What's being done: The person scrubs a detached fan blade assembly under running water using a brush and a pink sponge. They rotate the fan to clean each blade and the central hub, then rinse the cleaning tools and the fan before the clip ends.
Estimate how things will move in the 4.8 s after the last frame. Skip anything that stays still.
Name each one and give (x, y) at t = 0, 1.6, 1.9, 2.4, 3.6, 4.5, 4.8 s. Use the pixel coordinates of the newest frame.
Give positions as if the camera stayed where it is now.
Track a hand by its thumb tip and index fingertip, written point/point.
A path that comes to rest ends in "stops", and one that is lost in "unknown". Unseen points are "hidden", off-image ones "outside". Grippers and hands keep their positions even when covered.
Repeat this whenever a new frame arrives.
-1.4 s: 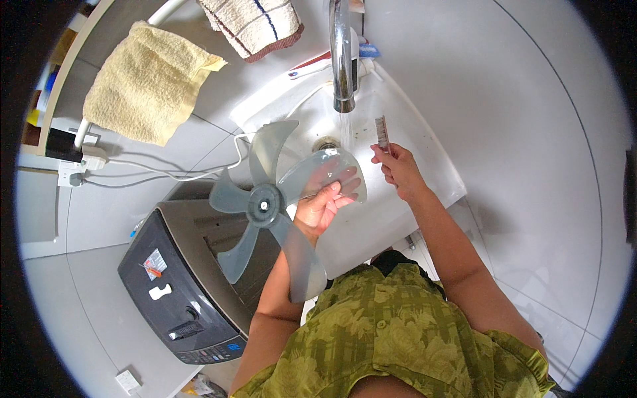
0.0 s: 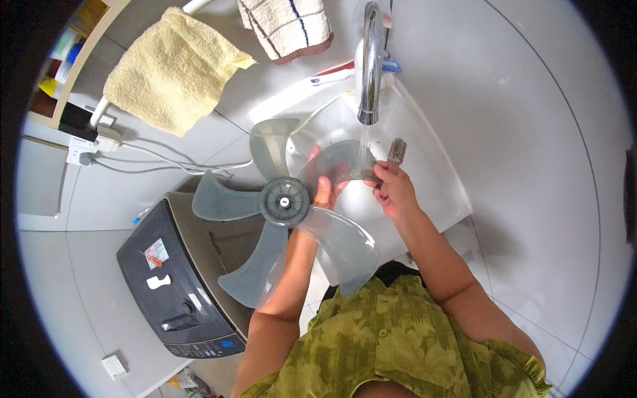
translucent grey fan blade assembly: (285, 202) (310, 180) (308, 182) (306, 178) (305, 175) (279, 193) (291, 201)
pink scrub brush: (395, 157) (357, 160) (375, 157) (347, 164) (351, 168) (382, 174) (377, 156)
left hand: (322, 176)/(322, 152) (367, 184)/(369, 165) (362, 184)/(365, 166) (357, 173)/(362, 154) (352, 166)/(344, 141) (342, 159)/(334, 140) (362, 173)/(354, 151)
right hand: (377, 164)/(376, 163) (375, 162)/(367, 150) (380, 164)/(374, 155) (366, 167)/(358, 157) (372, 175)/(368, 161) (387, 192)/(386, 168) (385, 177)/(382, 154)

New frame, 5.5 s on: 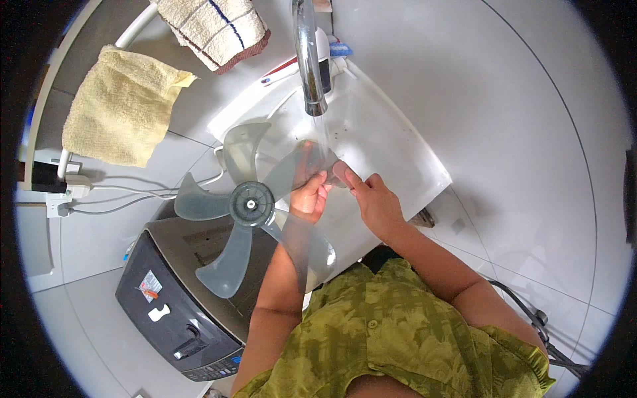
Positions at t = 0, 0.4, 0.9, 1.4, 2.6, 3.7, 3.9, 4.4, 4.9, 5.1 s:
translucent grey fan blade assembly: (252, 204) (251, 204) (259, 199) (259, 204) (246, 205) (248, 194) (243, 195) (285, 193) (305, 183) (322, 170)
pink scrub brush: (342, 173) (339, 173) (342, 163) (343, 154) (372, 156) (334, 173) (381, 158) (366, 145) (408, 146) (430, 148)
left hand: (327, 176)/(313, 146) (327, 176)/(313, 147) (333, 177)/(322, 148) (332, 176)/(319, 147) (301, 151)/(299, 137) (313, 156)/(311, 142) (311, 157)/(310, 142) (363, 186)/(363, 171) (338, 182)/(341, 166) (351, 184)/(359, 171)
right hand: (357, 190)/(349, 169) (353, 189)/(346, 167) (352, 179)/(345, 158) (354, 174)/(348, 153) (377, 172)/(372, 154) (355, 185)/(343, 172) (385, 173)/(379, 154) (361, 165)/(359, 163) (392, 163)/(388, 162) (412, 161)/(409, 160)

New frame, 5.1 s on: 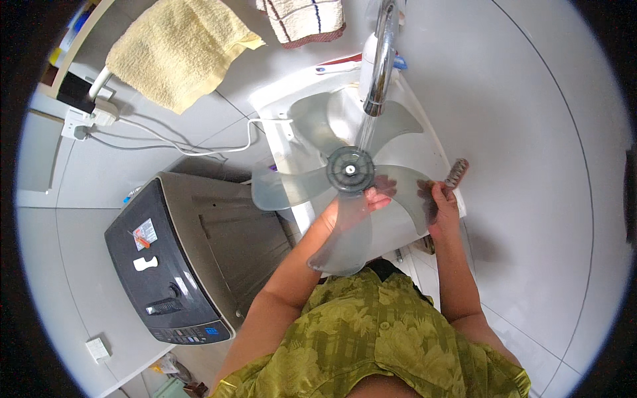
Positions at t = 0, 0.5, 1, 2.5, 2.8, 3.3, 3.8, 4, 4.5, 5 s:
translucent grey fan blade assembly: (350, 169) (384, 169) (385, 166) (377, 182) (382, 189) (388, 195) (390, 211) (390, 216) (387, 215) (391, 208)
pink scrub brush: (455, 177) (489, 185) (492, 188) (476, 181) (461, 171) (457, 162) (350, 126) (334, 148) (329, 150) (359, 118)
left hand: (375, 190)/(384, 180) (370, 190)/(374, 188) (369, 181)/(371, 176) (312, 150)/(306, 141) (335, 151)/(322, 127) (347, 166)/(330, 135) (362, 167)/(351, 142) (364, 174)/(352, 143) (363, 170)/(356, 142) (362, 164)/(346, 132)
right hand: (436, 185)/(432, 183) (467, 193)/(464, 190) (468, 194)/(462, 190) (462, 189)/(455, 187) (452, 182)/(451, 183) (446, 172)/(454, 154) (347, 145)/(340, 137) (353, 159)/(341, 147) (343, 156)/(338, 150) (366, 138)/(362, 125)

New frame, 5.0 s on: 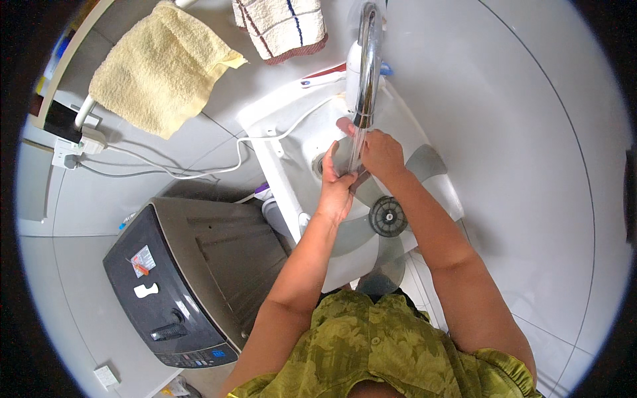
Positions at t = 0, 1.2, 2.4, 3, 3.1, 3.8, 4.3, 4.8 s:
translucent grey fan blade assembly: (388, 217) (384, 216) (380, 194) (383, 205) (386, 204) (387, 216) (379, 227) (389, 225)
pink scrub brush: (348, 128) (329, 144) (413, 150) (378, 142) (368, 137) (350, 145) (320, 158) (339, 146)
left hand: (355, 175)/(336, 144) (353, 174)/(347, 148) (330, 181)/(306, 158) (305, 212)/(305, 190) (284, 205)/(283, 189) (356, 186)/(343, 149) (355, 187)/(344, 153) (360, 190)/(355, 156)
right hand: (357, 149)/(351, 136) (345, 158)/(338, 146) (398, 161)/(408, 158) (372, 156)/(380, 144) (368, 159)/(374, 145) (364, 160)/(364, 148) (344, 175)/(328, 140) (351, 171)/(339, 142)

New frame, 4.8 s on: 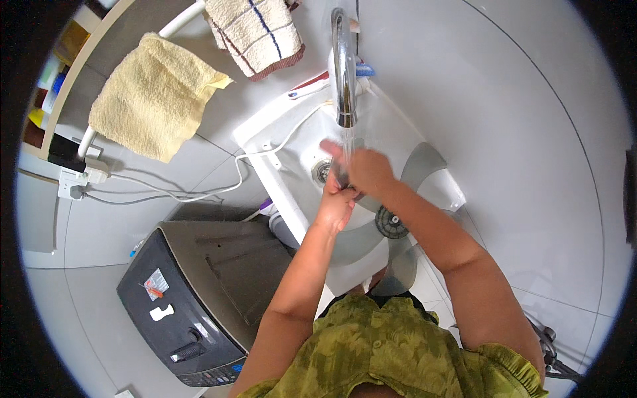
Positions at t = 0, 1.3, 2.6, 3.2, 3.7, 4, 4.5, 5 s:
translucent grey fan blade assembly: (392, 221) (394, 224) (395, 213) (396, 209) (395, 210) (396, 211) (383, 223) (347, 210)
pink scrub brush: (333, 150) (338, 139) (418, 154) (419, 148) (417, 151) (415, 154) (431, 160) (449, 201)
left hand: (360, 191)/(350, 158) (358, 194)/(351, 162) (306, 185)/(310, 181) (305, 193)/(308, 177) (306, 187)/(310, 176) (321, 197)/(320, 178) (341, 236)/(342, 216) (308, 226)/(311, 208)
right hand: (349, 173)/(333, 147) (349, 159)/(338, 140) (406, 181)/(417, 160) (406, 174)/(418, 152) (403, 176)/(416, 157) (400, 179)/(410, 165) (429, 183)/(435, 168) (442, 226)/(459, 208)

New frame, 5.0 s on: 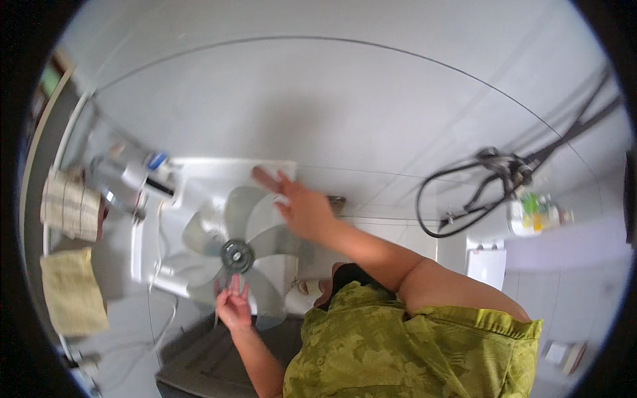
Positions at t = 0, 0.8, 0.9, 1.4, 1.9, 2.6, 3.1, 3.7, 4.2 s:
translucent grey fan blade assembly: (237, 256) (203, 263) (217, 268) (234, 296) (242, 288) (248, 268) (259, 254) (262, 273) (255, 265)
pink scrub brush: (268, 181) (518, 222) (528, 220) (515, 204) (524, 205) (536, 219) (397, 223) (208, 278) (200, 280)
left hand: (223, 291)/(217, 277) (209, 292)/(209, 279) (217, 305)/(215, 291) (239, 335)/(234, 318) (244, 330)/(241, 313) (236, 307)/(242, 292) (239, 294)/(228, 277) (225, 274)/(200, 267) (220, 278)/(192, 272)
right hand: (282, 202)/(283, 176) (515, 240)/(518, 228) (524, 230)/(526, 222) (516, 213)/(514, 207) (523, 208)/(520, 207) (539, 227)/(534, 218) (418, 229)/(398, 223) (228, 273)/(213, 272) (218, 272)/(203, 273)

